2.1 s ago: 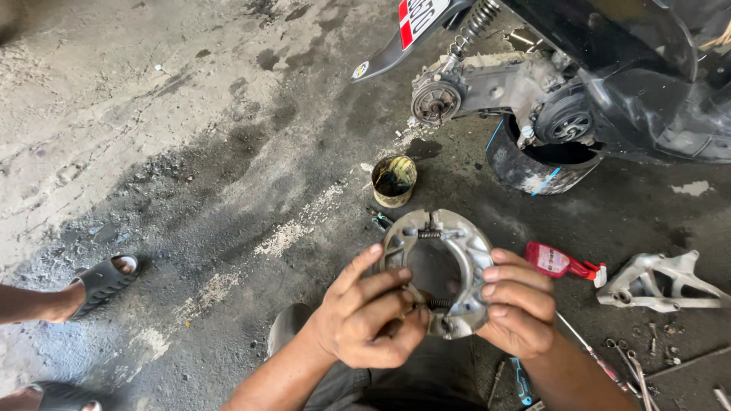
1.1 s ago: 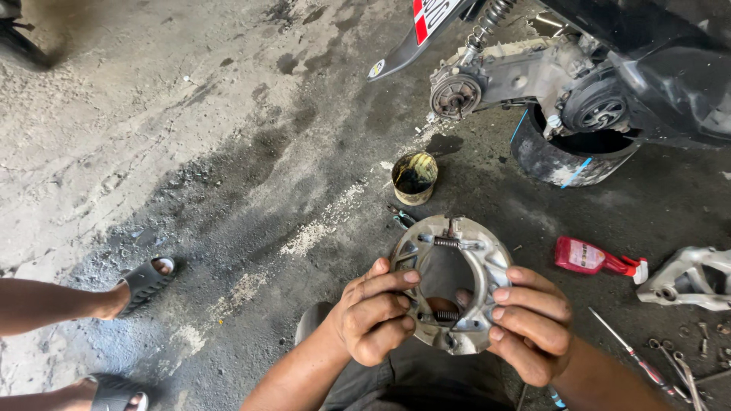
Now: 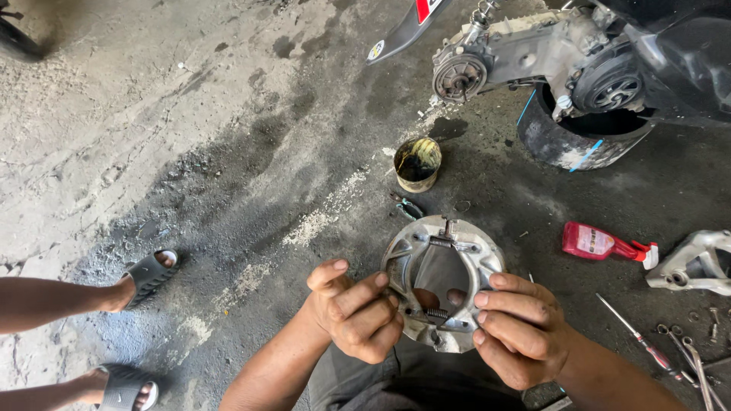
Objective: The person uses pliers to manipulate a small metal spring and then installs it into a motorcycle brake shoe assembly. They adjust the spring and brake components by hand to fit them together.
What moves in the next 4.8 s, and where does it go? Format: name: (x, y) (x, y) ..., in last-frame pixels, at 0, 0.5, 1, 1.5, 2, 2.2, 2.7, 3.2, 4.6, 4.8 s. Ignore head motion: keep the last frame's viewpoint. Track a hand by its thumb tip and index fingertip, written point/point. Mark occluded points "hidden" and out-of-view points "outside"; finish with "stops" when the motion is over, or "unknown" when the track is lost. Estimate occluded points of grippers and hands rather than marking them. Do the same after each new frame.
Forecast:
left hand: (404, 286)/(395, 322) (427, 300)/(406, 294) (424, 240)/(442, 240) (415, 234)/(439, 241) (415, 236)/(440, 236) (418, 236)/(441, 234) (417, 240)/(439, 237) (415, 250)/(434, 241) (416, 261)/(426, 248) (420, 255)/(426, 243)
right hand: (470, 319)/(479, 340) (468, 304)/(488, 291) (475, 248)/(456, 234) (477, 243)/(453, 231) (478, 244)/(454, 232) (475, 246)/(455, 232) (473, 246)/(454, 232) (467, 250)/(447, 246) (467, 265)/(451, 247) (469, 258)/(452, 244)

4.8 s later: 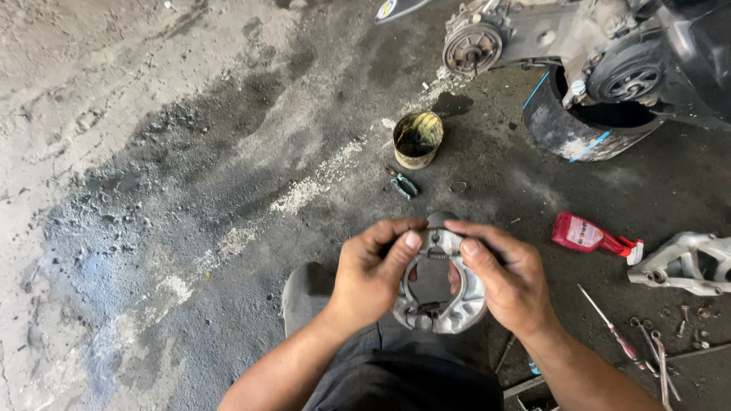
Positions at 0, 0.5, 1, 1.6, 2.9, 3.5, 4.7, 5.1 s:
metal brake shoe assembly with springs: (437, 281) (429, 256) (435, 252) (436, 248) (441, 251) (430, 240) (413, 274) (436, 280)
left hand: (418, 240)/(425, 227) (422, 224)/(423, 210) (414, 215)/(419, 207) (414, 209)/(420, 206) (413, 212)/(419, 210) (401, 212)/(401, 203) (412, 240)/(416, 235) (449, 256)/(445, 234)
right hand: (469, 248)/(452, 231) (479, 242)/(446, 233) (456, 269)/(450, 263) (461, 264)/(459, 251) (470, 267)/(462, 251) (483, 240)/(469, 213) (413, 296)/(401, 284) (423, 297)/(416, 276)

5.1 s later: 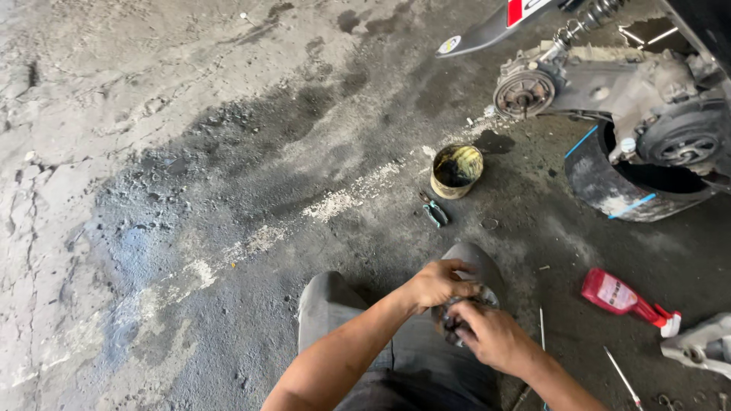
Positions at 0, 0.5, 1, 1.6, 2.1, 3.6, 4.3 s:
metal brake shoe assembly with springs: (466, 312) (468, 292) (474, 293) (488, 298) (493, 303) (484, 300) (485, 300)
left hand: (483, 290)/(480, 268) (460, 297)/(447, 268) (467, 295)/(466, 266) (477, 318)/(471, 274) (481, 318)/(486, 276) (477, 301)/(474, 268) (474, 281)/(474, 279)
right hand: (450, 326)/(446, 304) (451, 302)/(451, 283) (457, 294)/(465, 278) (470, 312)/(476, 299) (475, 309)/(477, 299) (470, 307)/(483, 292) (476, 297)/(479, 293)

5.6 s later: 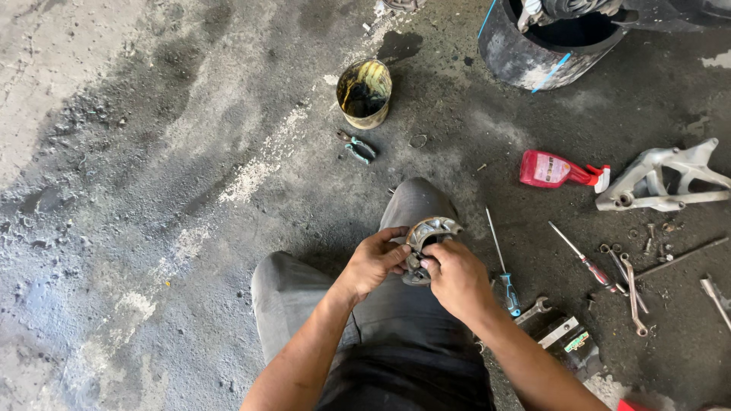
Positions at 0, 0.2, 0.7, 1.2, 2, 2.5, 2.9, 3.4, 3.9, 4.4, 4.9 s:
metal brake shoe assembly with springs: (428, 248) (431, 248) (427, 245) (427, 242) (431, 241) (422, 235) (425, 234) (434, 232) (437, 234) (438, 232) (434, 228)
left hand: (416, 242)/(416, 226) (420, 246)/(418, 223) (417, 239)/(412, 215) (421, 224)/(429, 216) (431, 248)/(422, 208) (419, 211)/(428, 203) (420, 217)/(427, 205) (432, 256)/(421, 212) (434, 264)/(418, 217) (436, 263)/(424, 216) (437, 249)/(417, 211)
right hand: (419, 258)/(422, 248) (425, 258)/(430, 252) (422, 261)/(427, 249) (419, 248)/(422, 241) (431, 249)/(434, 233) (426, 229)/(430, 212) (417, 236)/(419, 231) (434, 245)/(432, 238) (425, 253)/(425, 244) (434, 243)/(428, 230) (416, 234)/(416, 221)

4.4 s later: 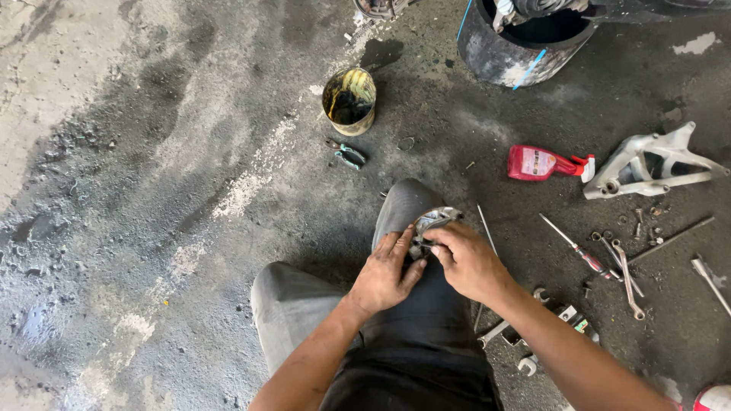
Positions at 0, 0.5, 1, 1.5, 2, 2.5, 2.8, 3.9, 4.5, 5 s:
left hand: (429, 262)/(414, 217) (430, 248)/(408, 213) (445, 239)/(400, 211) (441, 246)/(399, 210) (443, 237)/(421, 219) (441, 226)/(417, 212) (434, 233)/(416, 190) (437, 247)/(420, 208) (438, 174)/(434, 153) (442, 166)/(443, 150)
right hand: (426, 242)/(419, 230) (407, 235)/(407, 222) (417, 220)/(418, 215) (412, 234)/(409, 225) (408, 218)/(409, 211) (398, 213)/(400, 207) (407, 233)/(405, 222) (427, 228)/(433, 216) (418, 182)/(420, 170) (414, 169)/(417, 160)

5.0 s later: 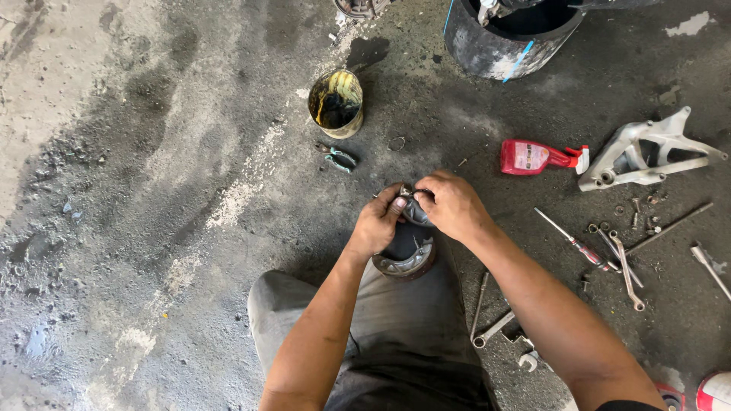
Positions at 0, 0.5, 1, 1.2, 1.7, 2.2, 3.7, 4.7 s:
metal brake shoe assembly with springs: (405, 232) (404, 232) (407, 233) (404, 234) (401, 241) (414, 266) (399, 278) (413, 353)
left hand: (424, 176)/(425, 157) (423, 183)/(426, 161) (398, 222)/(402, 198) (391, 244)/(398, 222) (411, 210)/(395, 186) (394, 251)/(390, 236) (398, 284)/(386, 266) (395, 326)/(400, 320)
right hand: (395, 180)/(398, 170) (407, 183)/(405, 177) (468, 215)/(465, 233) (418, 256)/(435, 261) (405, 239)/(416, 224) (444, 249)/(436, 230) (415, 286)/(426, 256) (438, 321)/(431, 295)

